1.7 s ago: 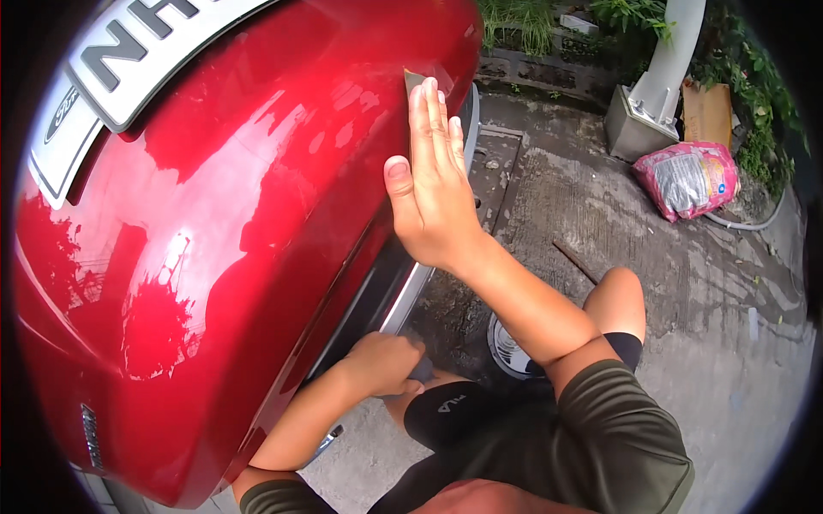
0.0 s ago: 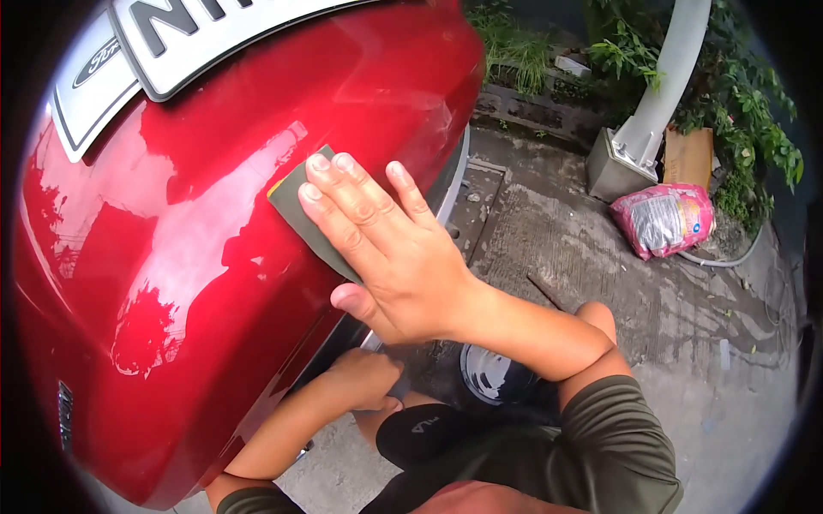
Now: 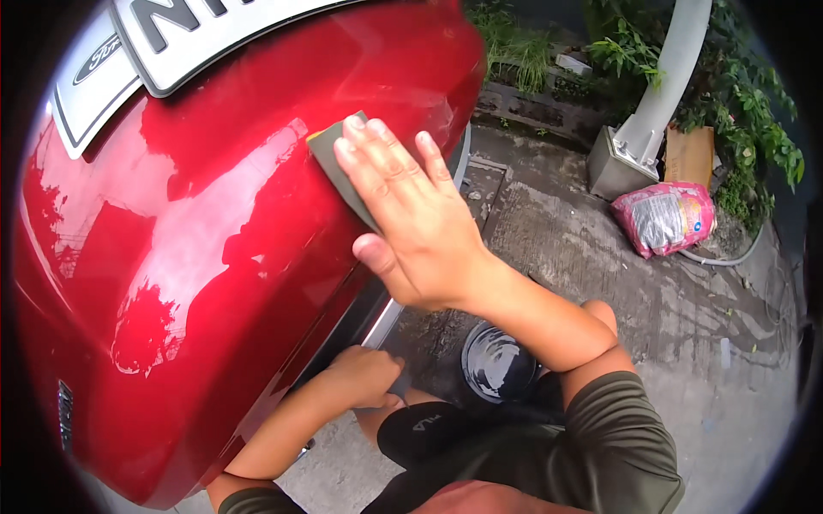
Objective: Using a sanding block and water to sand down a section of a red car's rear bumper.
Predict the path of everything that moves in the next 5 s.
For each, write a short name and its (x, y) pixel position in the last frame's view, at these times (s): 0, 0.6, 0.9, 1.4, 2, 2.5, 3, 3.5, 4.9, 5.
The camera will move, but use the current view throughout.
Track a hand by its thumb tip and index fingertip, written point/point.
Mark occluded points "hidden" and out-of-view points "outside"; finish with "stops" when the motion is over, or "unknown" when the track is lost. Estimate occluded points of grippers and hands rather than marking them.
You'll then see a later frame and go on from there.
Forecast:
gray-green sanding block: (347, 173) (324, 192) (350, 186) (408, 134) (545, 263) (523, 264) (528, 258) (488, 364) (505, 305) (513, 300)
gray microfiber towel: (399, 382) (400, 387) (399, 383) (404, 375) (376, 384) (288, 219) (416, 117) (322, 416) (411, 435) (411, 435)
left hand: (395, 407)/(387, 375) (394, 412)/(385, 381) (393, 407)/(384, 378) (400, 402)/(390, 372) (267, 460)/(279, 391) (364, 198)/(355, 159) (469, 127)/(467, 86) (338, 397)/(316, 378) (489, 315)/(485, 309) (503, 317)/(496, 310)
right hand: (351, 243)/(354, 148) (317, 267)/(320, 162) (362, 249)/(361, 152) (389, 189)/(404, 109) (560, 270)/(540, 252) (537, 267)/(518, 259) (540, 259)/(525, 251) (493, 362)/(484, 358) (510, 303)/(510, 290) (521, 296)/(518, 286)

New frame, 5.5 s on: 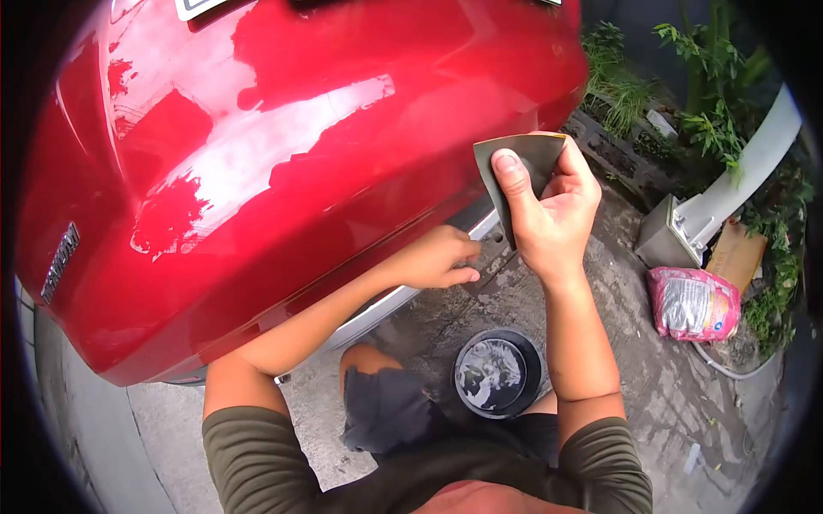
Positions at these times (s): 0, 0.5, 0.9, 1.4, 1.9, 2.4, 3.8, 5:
gray-green sanding block: (521, 173) (459, 114) (475, 141) (496, 175) (479, 203) (478, 194) (475, 188) (521, 156)
left hand: (477, 281)/(469, 266) (487, 281)/(470, 273) (491, 280)/(475, 273) (494, 277)/(476, 273) (472, 280)/(483, 252) (465, 291)/(475, 269) (472, 276)/(488, 251) (456, 305)/(452, 287)
right hand: (496, 159)/(511, 148) (423, 115)/(454, 99) (445, 143)/(478, 139) (467, 174)/(492, 164) (437, 198)/(469, 194) (436, 186)/(467, 189) (447, 170)/(474, 187) (504, 137)/(512, 153)

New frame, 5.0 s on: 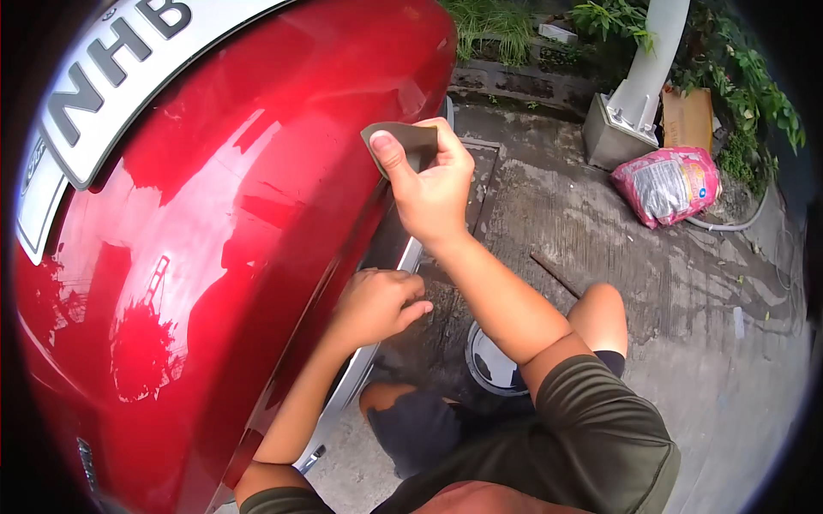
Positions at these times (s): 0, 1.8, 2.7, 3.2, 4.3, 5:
gray-green sanding block: (403, 146) (333, 274) (353, 163) (374, 129) (337, 210) (386, 148)
left hand: (426, 313)/(415, 298) (418, 281)/(415, 278) (428, 290)/(427, 269) (424, 303)/(428, 270) (421, 279)/(411, 256) (436, 281)/(425, 256)
right hand: (374, 139)/(395, 147) (305, 289)/(343, 170) (343, 190)/(388, 125) (328, 163)/(393, 102) (329, 233)/(364, 150) (359, 195)/(399, 125)

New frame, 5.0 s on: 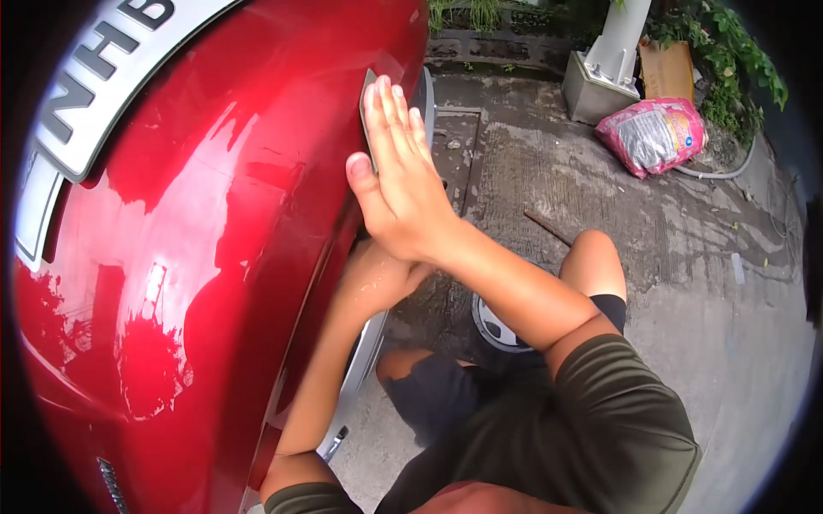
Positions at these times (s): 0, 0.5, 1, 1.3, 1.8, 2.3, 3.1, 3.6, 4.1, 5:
gray-green sanding block: (368, 116) (363, 110) (319, 173) (332, 176) (345, 126) (357, 116) (471, 188) (510, 279) (488, 262) (491, 284)
gray microfiber towel: (431, 398) (431, 398) (431, 398) (431, 398) (431, 398) (431, 398) (431, 398) (455, 394) (361, 426) (343, 237)
left hand: (434, 241)/(420, 219) (421, 269)/(419, 232) (407, 248)/(392, 204) (427, 247)/(421, 214) (425, 265)/(415, 243) (440, 257)/(425, 245) (412, 278)/(396, 270) (464, 413)/(448, 392) (399, 497)/outside (354, 251)/(360, 220)
right hand: (347, 164)/(378, 93) (344, 150)/(375, 82) (309, 230)/(330, 142) (316, 184)/(341, 101) (309, 209)/(342, 119) (320, 175)/(361, 89) (478, 211)/(465, 152) (514, 281)/(497, 262) (493, 256)/(475, 248) (496, 289)/(481, 281)

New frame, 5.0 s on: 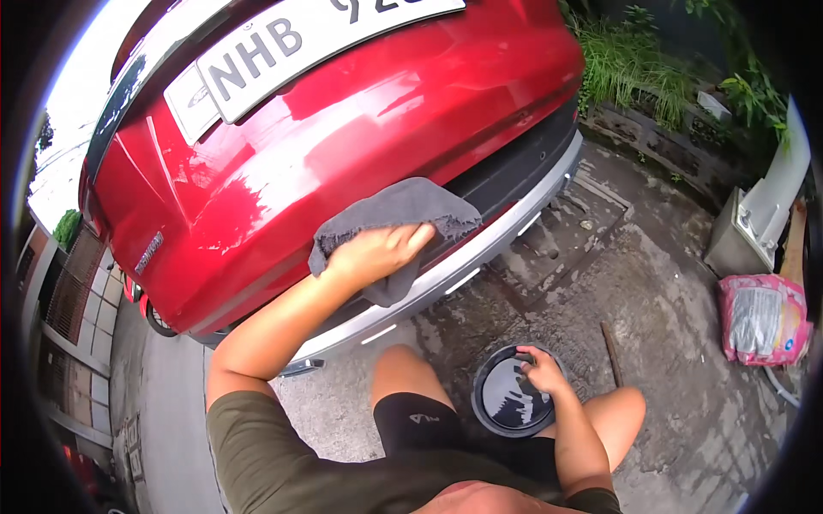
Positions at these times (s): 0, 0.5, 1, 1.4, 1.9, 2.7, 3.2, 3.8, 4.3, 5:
gray-green sanding block: (525, 360) (514, 385) (390, 182) (419, 121) (393, 125) (405, 112) (372, 134) (380, 107) (370, 145) (356, 192)
gray microfiber towel: (399, 225) (418, 394) (402, 403) stops
left hand: (407, 242)/(424, 223) (403, 398)/(401, 377) (410, 335)/(412, 313) (417, 275)/(417, 260) (422, 273)/(419, 258) (418, 276)/(415, 259) (427, 276)/(435, 259) (423, 272)/(430, 247) (419, 274)/(428, 253) (419, 285)/(424, 270)
right hand: (525, 366)/(520, 351) (512, 386)/(515, 382) (393, 211)/(386, 149) (399, 159)/(410, 110) (382, 169)/(387, 111) (384, 158)/(402, 103) (356, 174)/(372, 114) (343, 176)/(357, 116) (361, 174)/(384, 112) (368, 191)/(392, 130)

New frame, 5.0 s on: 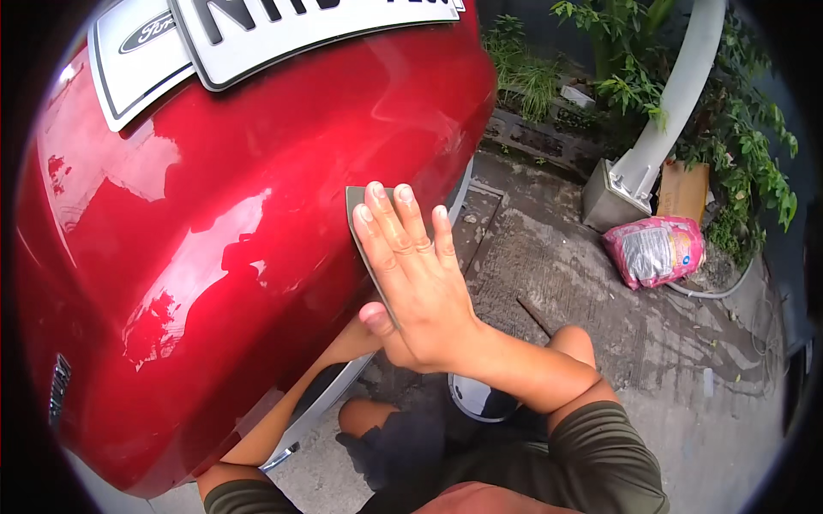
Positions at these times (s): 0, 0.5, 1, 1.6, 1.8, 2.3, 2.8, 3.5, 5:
gray-green sanding block: (366, 242) (428, 146) (392, 142) (413, 139) (408, 145) (406, 127) (382, 169) (344, 241) (360, 226)
left hand: (411, 322)/(404, 305) (415, 319)/(413, 293) (406, 328)/(403, 302) (414, 333)/(404, 311) (411, 327)/(402, 309) (411, 334)/(402, 314) (415, 324)/(416, 295) (398, 317)/(401, 291) (406, 319)/(408, 283)
right hand: (388, 237)/(405, 158) (395, 209)/(417, 136) (356, 209)/(390, 130) (387, 200)/(415, 129) (386, 193)/(407, 122) (388, 185)/(409, 120) (362, 232)/(384, 147) (320, 297)/(337, 192) (344, 270)/(342, 167)

